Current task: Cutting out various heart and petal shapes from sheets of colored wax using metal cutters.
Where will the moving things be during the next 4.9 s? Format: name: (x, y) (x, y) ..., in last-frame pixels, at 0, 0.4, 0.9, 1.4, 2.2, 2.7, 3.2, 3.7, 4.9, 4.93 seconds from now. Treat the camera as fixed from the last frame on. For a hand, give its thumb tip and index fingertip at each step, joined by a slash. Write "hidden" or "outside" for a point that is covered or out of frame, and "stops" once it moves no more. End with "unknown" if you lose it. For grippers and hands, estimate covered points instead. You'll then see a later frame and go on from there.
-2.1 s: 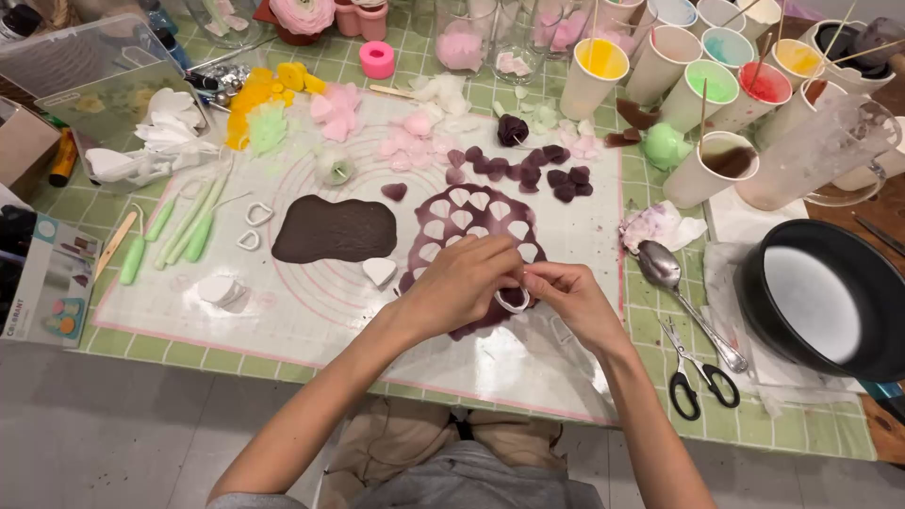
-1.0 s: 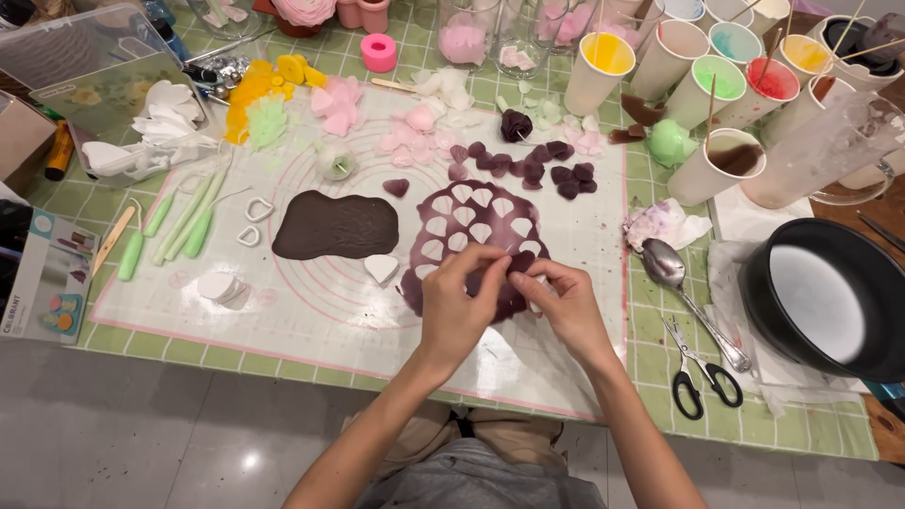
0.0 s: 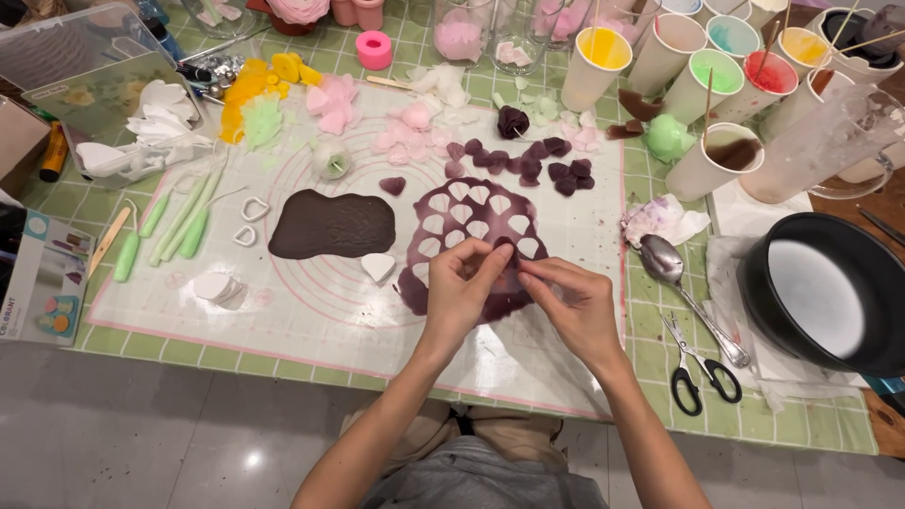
dark purple wax petal: (505, 249) (506, 247) (512, 253) (515, 264) (513, 258) (516, 261) (529, 270) (527, 274) (432, 180) (432, 180)
left hand: (507, 250)/(507, 264) (509, 247)/(507, 263) (516, 254)/(512, 266) (516, 271)/(510, 276) (511, 263)/(515, 267) (514, 264)/(516, 269) (506, 277)/(519, 264) (519, 283)/(514, 270) (499, 324)/(496, 298) (511, 329)/(509, 300)
right hand: (524, 282)/(519, 262) (527, 276)/(524, 255) (531, 272)/(527, 261) (537, 270)/(535, 267) (536, 271)/(535, 256) (539, 269)/(536, 254) (535, 281)/(544, 251) (533, 279)/(535, 266) (616, 252)/(612, 236) (617, 250)/(610, 235)

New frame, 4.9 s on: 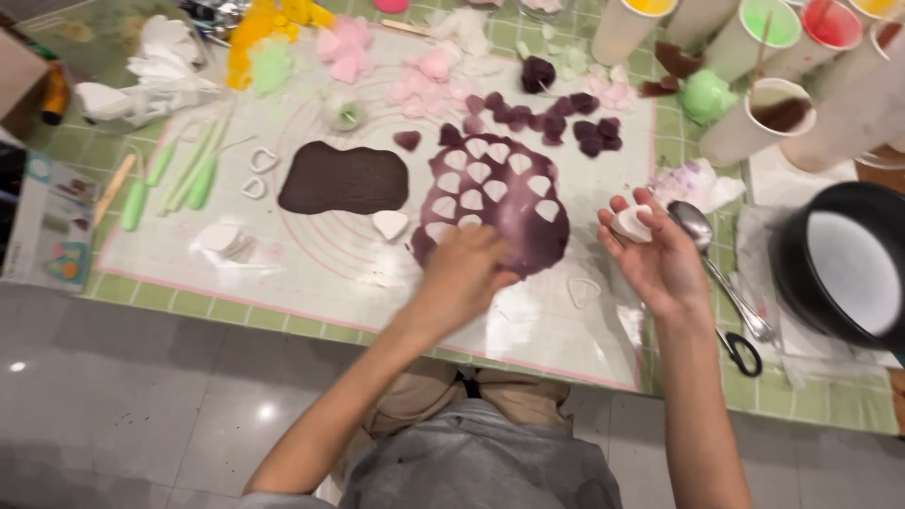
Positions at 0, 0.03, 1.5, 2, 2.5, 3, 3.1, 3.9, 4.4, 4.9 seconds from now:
white petal-shaped outline cutter: hidden hidden (493, 217) (496, 216) (498, 216) (497, 212) (498, 209) (497, 212) (488, 212) (456, 190)
white petal mold, concave half: (632, 223) (631, 224) hidden hidden hidden hidden hidden (573, 234) (571, 231) (522, 217)
left hand: (516, 285)/(513, 258) (527, 290)/(526, 261) (501, 237)/(496, 191) (489, 226)/(486, 207) (484, 224)/(488, 213) (485, 218)/(486, 211) (488, 217)/(487, 207) (508, 226)/(492, 199) (487, 203)/(486, 197) (451, 179)/(451, 172)
right hand: (644, 213)/(640, 196) (645, 212)/(638, 195) (511, 232)/(520, 198) (505, 231)/(502, 201) (503, 232)/(505, 208) (502, 227)/(504, 208) (503, 225)/(505, 207) (545, 223)/(533, 206) (537, 228)/(528, 208) (512, 225)/(489, 202)

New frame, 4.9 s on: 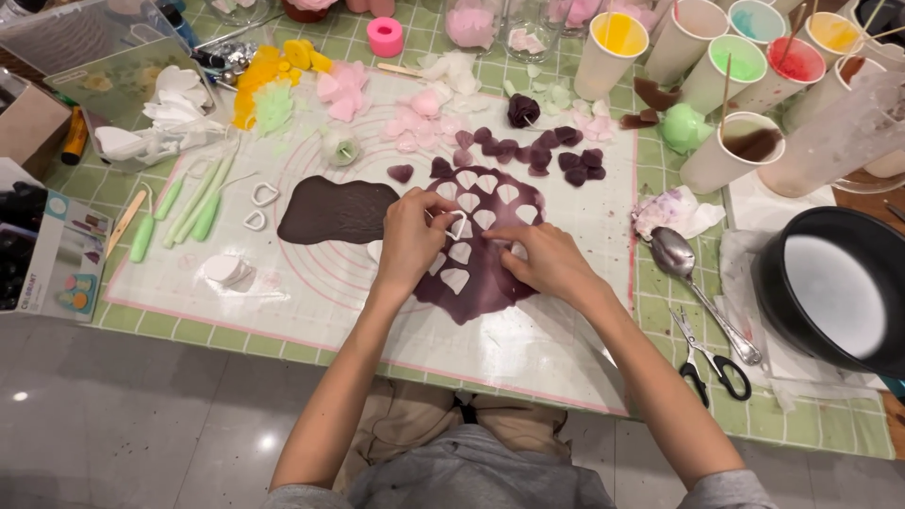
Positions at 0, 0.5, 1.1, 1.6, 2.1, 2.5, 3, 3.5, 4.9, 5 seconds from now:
white petal-shaped outline cutter: (454, 225) (458, 231) (456, 234) (449, 238) (455, 237) (454, 240) (447, 240) (444, 240) (424, 220) (424, 220)
white petal mold, concave half: (519, 250) (509, 236) (509, 236) (510, 234) (518, 242) (511, 245) (503, 242) (498, 237) (534, 226) (538, 224)
left hand: (449, 215)/(449, 208) (453, 221)/(456, 214) (452, 226)/(452, 221) (444, 227)/(448, 221) (452, 228)/(453, 222) (449, 231)/(451, 226) (443, 232)/(445, 225) (440, 230)/(441, 224) (496, 233)/(484, 232) (491, 221)/(481, 222)
right hand: (509, 257)/(486, 236) (498, 244)/(487, 235) (500, 248)/(486, 236) (494, 246)/(487, 237) (508, 250)/(490, 240) (501, 252)/(484, 245) (498, 250)/(485, 244) (493, 247)/(484, 244) (509, 235)/(502, 231) (528, 205)/(511, 189)

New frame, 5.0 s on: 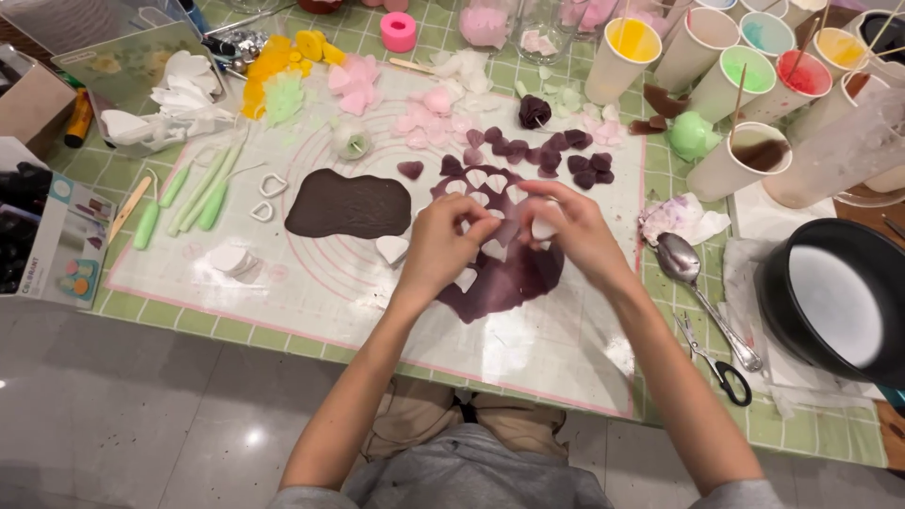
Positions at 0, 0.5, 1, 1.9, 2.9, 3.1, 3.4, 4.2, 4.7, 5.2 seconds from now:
white petal mold, concave half: (543, 226) (533, 254) (527, 255) (516, 253) (522, 264) (518, 265) (513, 263) (487, 258) (499, 264) (515, 263)
white petal mold, convex half: (392, 249) (392, 249) (392, 249) (490, 249) (521, 258) (517, 259) (513, 257) (483, 254) (411, 255) (392, 249)
translucent mauve wax petal: (496, 223) (531, 256) (526, 256) (518, 255) hidden hidden hidden hidden (498, 262) (508, 261)
left hand: (496, 222)/(486, 222) (521, 245)/(518, 250) (520, 245)/(510, 248) (499, 279)/(490, 215) (520, 259)/(523, 239) (509, 254)/(519, 239) (498, 253)/(510, 238) (472, 236)/(469, 234) (438, 242)/(441, 228) (499, 258)/(494, 249)
right hand: (534, 207)/(517, 190) (555, 240)/(523, 224) (550, 244)/(519, 231) (548, 235)/(505, 231) (524, 258)/(511, 246) (519, 257)/(508, 246) (509, 258)/(501, 245) (509, 249)/(477, 233) (526, 252)/(492, 248) (534, 253)/(509, 246)

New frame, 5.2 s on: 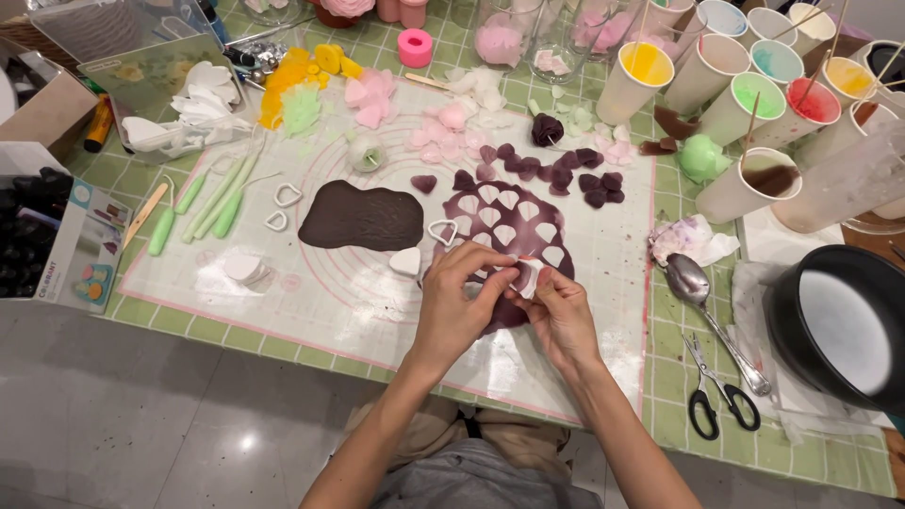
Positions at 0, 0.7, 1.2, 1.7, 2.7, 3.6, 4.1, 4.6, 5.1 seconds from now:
white petal-shaped outline cutter: (443, 232) (443, 232) (443, 232) (443, 232) (443, 232) (445, 233) (509, 292) (510, 285) (512, 271)
white petal mold, concave half: (526, 279) (562, 264) (592, 261) (614, 278) (612, 287) (621, 298) (579, 303) (553, 291) (557, 289)
translucent mauve wax petal: (520, 277) (418, 202) (411, 184) (408, 176) (402, 160) stops
left hand: (513, 274)/(509, 265) (443, 193)/(436, 197) (415, 196)/(420, 186) (414, 176)/(414, 167) (387, 166)/(388, 157) (448, 253)/(445, 217) (511, 318)/(510, 281) (509, 311)/(509, 272) (509, 296)/(510, 267)
right hand: (545, 269)/(520, 261) (584, 259)/(565, 245) (618, 255)/(594, 242) (639, 261)/(611, 251) (630, 271)/(608, 260) (630, 277)/(620, 266) (541, 306)/(540, 279) (517, 300)/(521, 280) (518, 294)/(519, 282)

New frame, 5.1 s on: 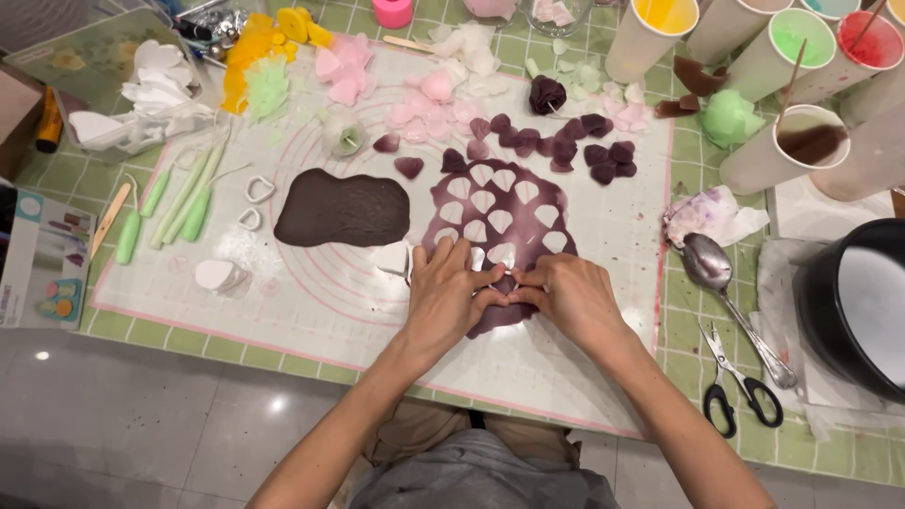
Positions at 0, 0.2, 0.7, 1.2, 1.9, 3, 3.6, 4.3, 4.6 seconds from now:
white petal-shaped outline cutter: (503, 283) (502, 281) (499, 289) (498, 302) (400, 312) stops
white petal mold, concave half: (559, 293) (561, 292) (566, 290) (589, 305) (565, 313) (519, 303) (518, 308) (523, 303) (511, 299)
mauve wax petal: hidden hidden (499, 285) (499, 286) (497, 288) (516, 312) (516, 311) (523, 302) (511, 298)
left hand: (505, 302)/(505, 269) (504, 303)/(500, 269) (509, 307)/(499, 274) (501, 310)/(498, 281) (494, 282)/(504, 272) (514, 323)/(501, 312) (507, 309)/(494, 306) (402, 274)/(385, 241) (414, 278)/(406, 241)
right hand: (516, 297)/(517, 283) (513, 298)/(515, 283) (531, 285)/(531, 262) (551, 294)/(547, 275) (527, 307)/(520, 299) (541, 282)/(504, 275) (541, 280)/(498, 279) (553, 273)/(507, 269) (547, 271)/(497, 270)

